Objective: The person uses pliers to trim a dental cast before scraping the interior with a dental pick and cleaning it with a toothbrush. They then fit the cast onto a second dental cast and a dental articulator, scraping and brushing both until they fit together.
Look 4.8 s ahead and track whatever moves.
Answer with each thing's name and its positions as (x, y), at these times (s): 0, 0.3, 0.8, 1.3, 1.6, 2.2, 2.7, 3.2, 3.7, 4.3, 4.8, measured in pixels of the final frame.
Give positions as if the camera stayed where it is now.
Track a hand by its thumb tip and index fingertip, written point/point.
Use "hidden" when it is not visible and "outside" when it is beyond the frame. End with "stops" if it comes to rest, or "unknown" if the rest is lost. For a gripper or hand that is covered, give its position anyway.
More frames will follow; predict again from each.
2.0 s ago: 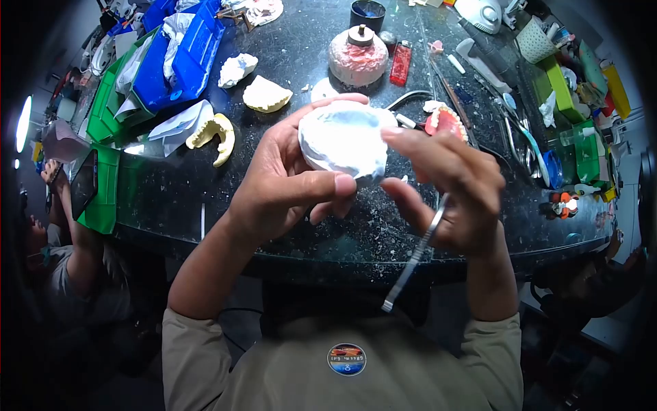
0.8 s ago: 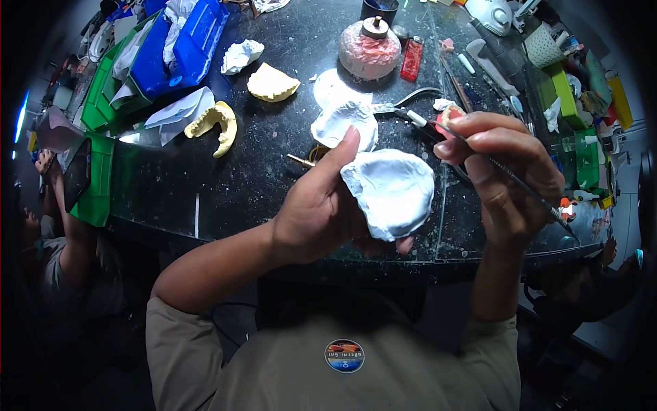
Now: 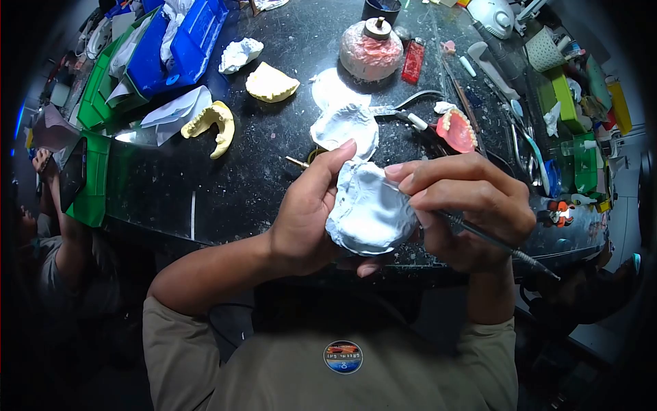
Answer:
white plaster dental cast: (372, 210) (370, 215) (368, 218) (366, 218) (366, 218) (362, 217) (365, 216) (361, 211) (389, 238) (373, 178) (343, 178)
metal dental carving pick: (477, 232) (462, 236) (460, 240) (454, 244) (454, 243) (443, 250) (442, 246) (486, 260) (519, 178) (495, 183) (471, 221)
left hand: (338, 142)/(407, 181) (333, 129)/(413, 190) (327, 129)/(402, 195) (333, 129)/(394, 166) (335, 132)/(394, 165) (329, 129)/(396, 165) (327, 135)/(390, 173) (322, 119)/(394, 204) (383, 164)/(417, 212) (398, 194)/(385, 143) (390, 188)/(385, 156)
right hand: (413, 199)/(416, 194) (410, 216)/(412, 210) (407, 228)/(409, 211) (392, 232)/(404, 207) (394, 228)/(405, 207) (387, 222)/(402, 205) (397, 210)/(402, 205) (439, 205)/(412, 164) (545, 144)/(495, 125) (460, 162)/(461, 141) (422, 199)/(437, 188)

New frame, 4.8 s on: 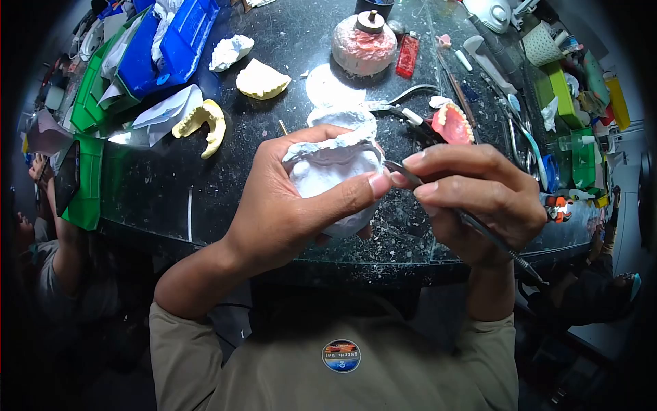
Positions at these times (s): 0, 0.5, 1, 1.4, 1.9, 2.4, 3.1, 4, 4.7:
white plaster dental cast: (335, 176) (333, 179) (336, 182) (351, 197) (351, 198) (372, 223) (261, 133) (276, 141) (279, 144)
metal dental carving pick: (469, 220) (457, 226) (457, 229) (467, 229) (464, 228) (415, 157) (406, 186) (409, 191) (409, 192)
white dental cast mounted on brass articulator: (342, 119) (342, 119) (342, 119) (342, 119) (342, 119) (342, 119) (335, 161) (344, 168) (341, 171)
left hand: (384, 186)/(378, 152) (378, 193)/(373, 146) (385, 199)/(377, 152) (394, 202)/(388, 176) (394, 196)/(388, 178) (407, 247)/(408, 206) (231, 87)/(299, 86) (218, 62)/(299, 81) (223, 64)/(302, 85)
right hand: (417, 197)/(432, 185) (402, 199)/(412, 189) (410, 205)/(426, 192) (413, 200)/(415, 193) (411, 199)/(418, 195) (366, 127)/(375, 110) (366, 187)/(380, 156) (346, 210)/(403, 159) (343, 213)/(401, 161)

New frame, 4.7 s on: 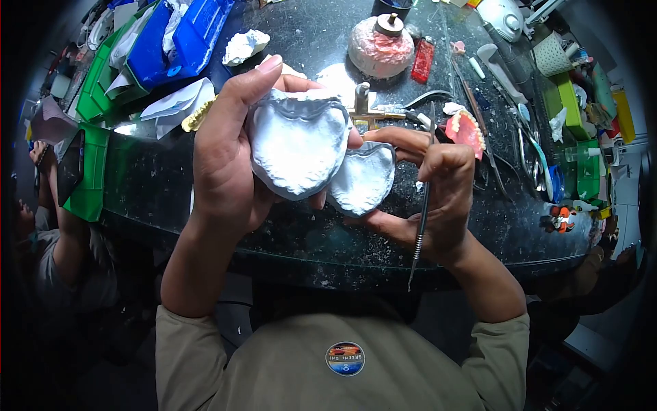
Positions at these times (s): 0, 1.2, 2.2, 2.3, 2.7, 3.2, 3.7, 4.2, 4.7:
white plaster dental cast: (299, 144) (321, 132) (333, 149) (334, 149) (336, 152) (336, 156) (339, 152) stops
metal dental carving pick: (425, 198) (504, 210) (451, 233) (451, 234) (451, 237) (451, 242) (455, 240) stops
left hand: (245, 58)/(324, 85) (369, 156)/(351, 104) (382, 182)/(364, 123) (384, 180)/(364, 123) (388, 181)/(365, 124) stops
right hand: (357, 216)/(419, 167) (490, 189)/(451, 151) (409, 204)/(414, 192) (408, 207)/(415, 194) (406, 210)/(415, 198) (406, 216)/(418, 202) (417, 222)/(430, 206) (421, 223)/(436, 207) (421, 217)/(433, 202)

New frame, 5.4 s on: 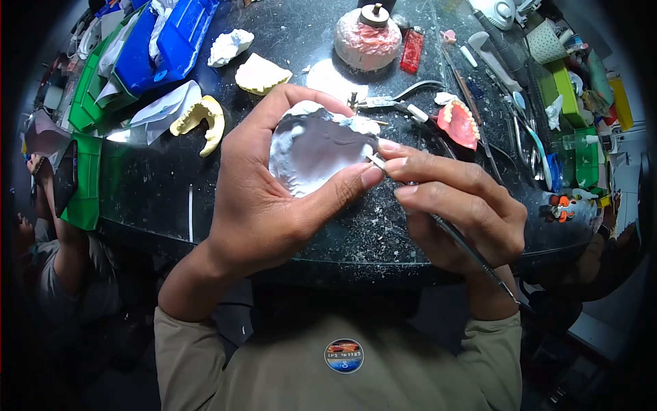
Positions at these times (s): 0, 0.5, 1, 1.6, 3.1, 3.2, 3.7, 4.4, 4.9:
white plaster dental cast: (320, 147) (319, 149) (320, 148) (322, 148) (321, 146) (320, 147) (322, 145) (326, 144) (319, 132)
metal dental carving pick: (448, 227) (446, 231) (447, 228) (442, 233) (445, 232) (444, 233) (453, 225) (517, 190) (522, 192)
left hand: (373, 175)/(346, 115) (370, 173)/(345, 120) (368, 176)/(340, 114) (364, 173)/(346, 115) (368, 174)/(344, 112) (368, 174)/(344, 113) (374, 173)/(345, 105) (368, 192)/(346, 103) (352, 149)/(341, 92)
right hand: (404, 205)/(410, 188) (401, 195)/(399, 188) (401, 193)/(399, 186) (394, 196)/(400, 187) (404, 199)/(409, 192) (402, 195)/(406, 190) (407, 189)/(416, 179) (563, 169)/(481, 111) (494, 143)/(469, 119)

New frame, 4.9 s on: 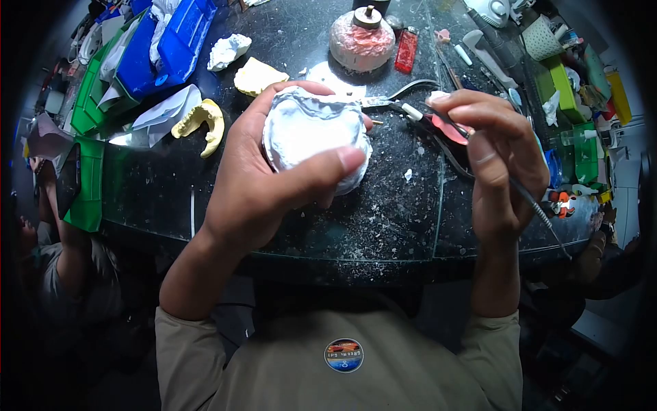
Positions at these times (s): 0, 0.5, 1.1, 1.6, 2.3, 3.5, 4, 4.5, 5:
white plaster dental cast: (313, 130) (289, 118) (294, 125) (295, 130) (306, 133) (277, 113) (286, 117) stops
metal dental carving pick: (514, 184) (506, 197) (387, 199) (391, 201) (447, 209) (490, 179) (489, 178) (491, 179) (494, 170)
white dental cast mounted on brass articulator: (354, 179) (354, 179) (343, 166) (346, 170) (353, 167) stops
left hand: (343, 145)/(335, 93) (214, 78)/(297, 70) (204, 81)/(302, 65) (206, 82)/(306, 74) (212, 76)/(316, 75) (186, 76)/(283, 54) (193, 76)/(295, 58) (196, 77)/(296, 60) (207, 74)/(295, 62)
right hand: (484, 136)/(458, 114) (473, 135)/(436, 114) (345, 208)/(359, 130) (355, 209)/(359, 131) (414, 170)/(404, 93) (550, 177)/(428, 106) (550, 179)/(428, 108) (549, 181)/(433, 106) (470, 147)/(446, 109)

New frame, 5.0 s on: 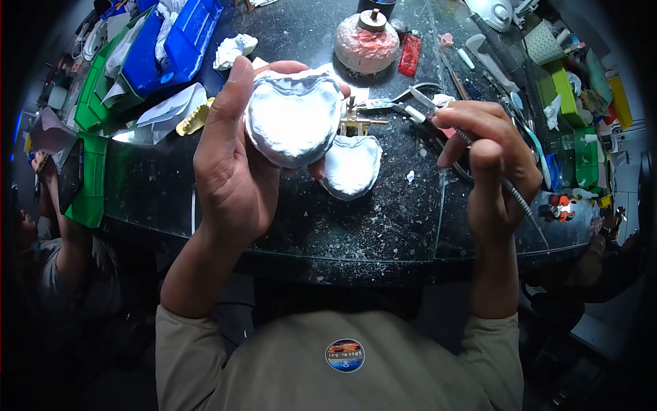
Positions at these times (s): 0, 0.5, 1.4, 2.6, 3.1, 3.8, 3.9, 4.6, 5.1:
white plaster dental cast: (294, 117) (337, 139) (341, 150) (339, 154) (339, 160) (339, 157) (339, 157) (340, 169) (337, 157)
metal dental carving pick: (495, 172) (480, 167) (468, 179) (469, 170) (467, 159) (467, 157) (466, 157) (466, 159) (479, 138)
left hand: (216, 71)/(302, 63) (373, 202)/(352, 86) (371, 214)/(360, 100) (365, 221)/(361, 101) (358, 229)/(365, 112) (363, 220)/(363, 106) (364, 217)/(362, 108) (355, 229)/(369, 127) (357, 222)/(362, 119)
right hand: (472, 149)/(449, 111) (456, 153)/(447, 122) (428, 162)/(431, 139) (433, 156)/(429, 141) (438, 152)/(428, 140) (442, 149)/(428, 136) (435, 148)/(425, 134) (433, 160)/(421, 146) (484, 129)/(449, 110)

